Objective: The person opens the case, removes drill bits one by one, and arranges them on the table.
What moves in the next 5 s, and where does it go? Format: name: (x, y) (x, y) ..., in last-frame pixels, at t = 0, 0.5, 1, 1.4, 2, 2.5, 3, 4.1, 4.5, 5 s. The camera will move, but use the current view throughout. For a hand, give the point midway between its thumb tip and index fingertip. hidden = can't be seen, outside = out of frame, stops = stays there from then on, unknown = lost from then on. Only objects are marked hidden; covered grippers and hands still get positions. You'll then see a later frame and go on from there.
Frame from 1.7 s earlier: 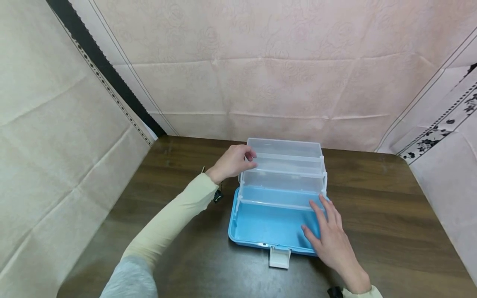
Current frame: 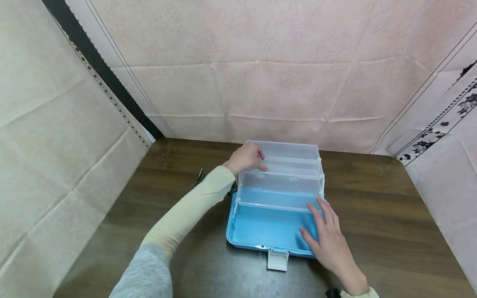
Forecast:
long metal drill bit: hidden hidden (272, 171) (272, 171) (273, 170) (273, 169) (276, 170) (267, 161) (263, 160) (262, 158)
left hand: (264, 165) (264, 165) (264, 165) (263, 168) (263, 168) (262, 169) (261, 166) (259, 154) (258, 147) (261, 150)

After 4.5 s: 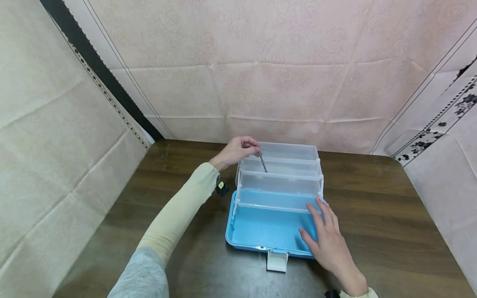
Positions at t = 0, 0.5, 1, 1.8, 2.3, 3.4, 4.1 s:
long metal drill bit: (262, 161) (261, 158) (262, 158) (258, 156) (244, 151) (208, 162) (190, 174)
left hand: (257, 148) (260, 151) (262, 158) (257, 151) (245, 148) (209, 160) (192, 170)

